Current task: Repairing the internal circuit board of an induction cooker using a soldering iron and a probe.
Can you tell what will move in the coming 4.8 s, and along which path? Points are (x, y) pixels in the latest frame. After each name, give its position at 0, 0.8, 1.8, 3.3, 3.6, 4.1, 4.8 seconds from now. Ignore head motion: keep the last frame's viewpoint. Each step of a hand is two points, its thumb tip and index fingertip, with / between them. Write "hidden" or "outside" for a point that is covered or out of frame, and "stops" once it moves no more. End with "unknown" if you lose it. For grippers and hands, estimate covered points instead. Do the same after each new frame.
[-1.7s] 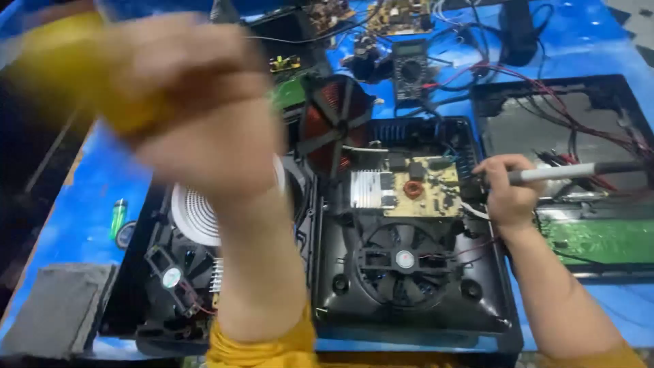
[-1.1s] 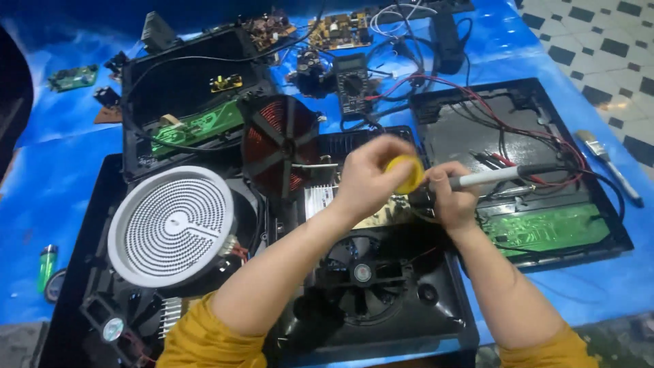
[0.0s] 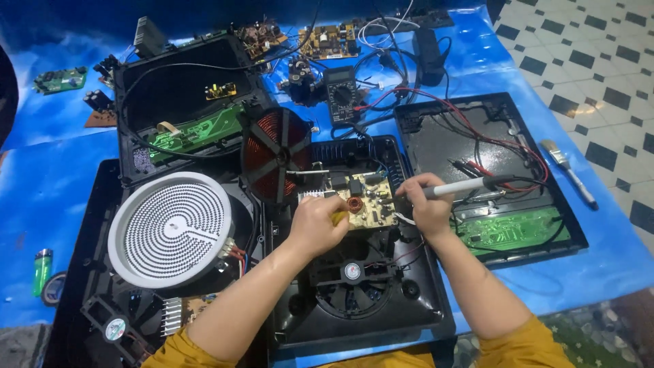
white and grey soldering iron: (446, 189) (439, 207) stops
right hand: (404, 178)/(402, 190) (393, 206)/(398, 202) (394, 204)/(398, 202) (389, 207)/(395, 205) (398, 203)/(399, 202) stops

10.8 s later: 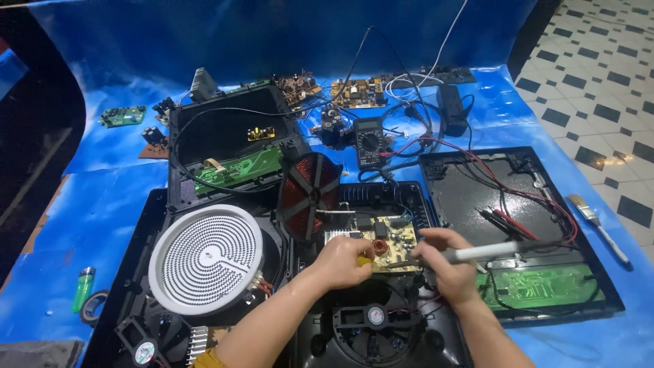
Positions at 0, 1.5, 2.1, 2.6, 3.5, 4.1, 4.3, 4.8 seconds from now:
white and grey soldering iron: (468, 255) (462, 243) stops

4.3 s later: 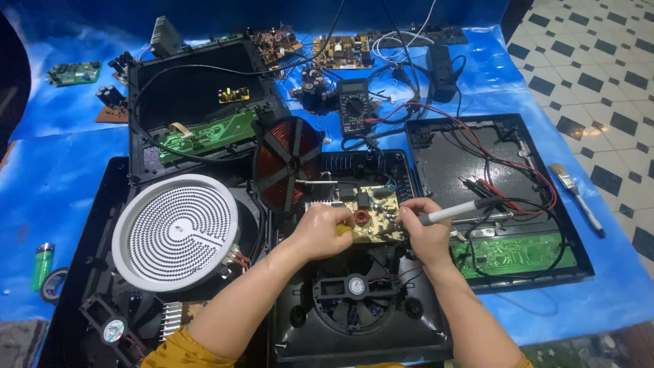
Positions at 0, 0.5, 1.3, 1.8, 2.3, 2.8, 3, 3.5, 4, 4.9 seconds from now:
white and grey soldering iron: (440, 215) (442, 217) (425, 229) (427, 234) (430, 225) (427, 232) (429, 233) (430, 233) (430, 231) (501, 233)
yellow solder wire spool: (343, 229) (343, 230) (351, 234) (353, 236) (354, 235) (353, 234) (353, 233) (348, 231) (348, 226) (334, 205)
left hand: (349, 235)/(352, 230) (348, 234)/(352, 228) (359, 226)/(363, 224) (360, 227)/(364, 226) (360, 227)/(363, 226) (359, 225)/(363, 223) (358, 223)/(361, 221) (355, 219)/(357, 219) (351, 215)/(363, 214) (340, 198)/(344, 190)
right hand: (399, 209)/(398, 207) (399, 210)/(399, 207) (382, 233)/(382, 225) (381, 233)/(382, 229) (384, 224)/(382, 218) (381, 229)/(382, 234) (383, 229)/(384, 234) (384, 228)/(385, 234) (385, 228)/(388, 233) (510, 221)/(486, 200)

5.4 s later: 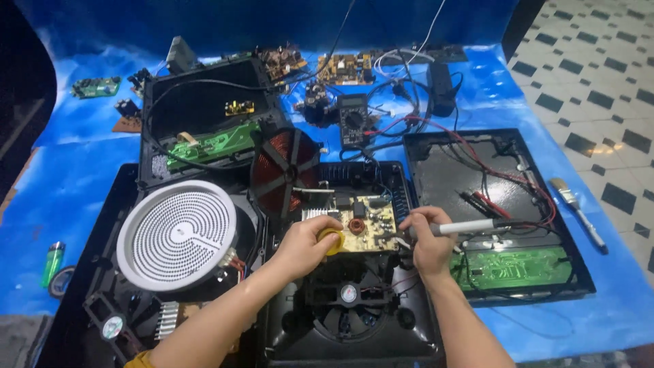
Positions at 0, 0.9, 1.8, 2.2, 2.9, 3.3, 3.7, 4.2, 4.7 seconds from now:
white and grey soldering iron: (453, 228) (389, 215) (401, 223) (465, 217) (439, 223) stops
yellow solder wire spool: (330, 241) (314, 242) (329, 254) (329, 250) (337, 248) hidden hidden hidden hidden
left hand: (335, 234)/(342, 225) (315, 235)/(320, 223) (333, 248)/(335, 235) (335, 242)/(339, 232) (342, 249)/(349, 245) (344, 244)/(349, 241) stops
right hand: (415, 212)/(411, 214) (347, 228)/(344, 209) (358, 223)/(366, 230) (460, 196)/(424, 201) (398, 213)/(397, 224) stops

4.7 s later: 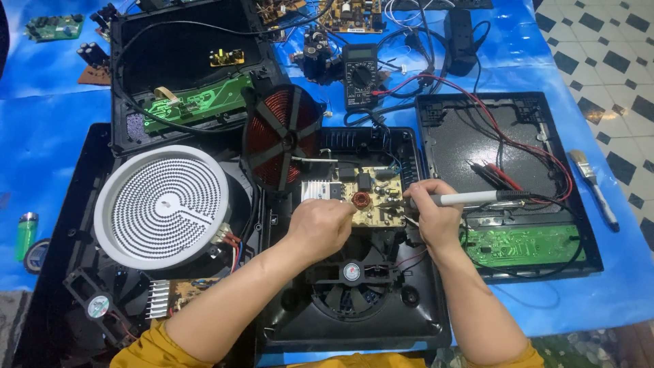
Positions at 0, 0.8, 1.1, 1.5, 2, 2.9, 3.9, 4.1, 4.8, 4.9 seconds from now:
left hand: (349, 217)/(352, 214) (346, 223)/(350, 217) (346, 223)/(351, 219) (346, 219)/(350, 214) (346, 219)/(348, 217) (343, 223)/(345, 220) (343, 225)/(345, 222) (344, 225)/(346, 221) (345, 230)/(348, 227) (346, 230)/(346, 227)

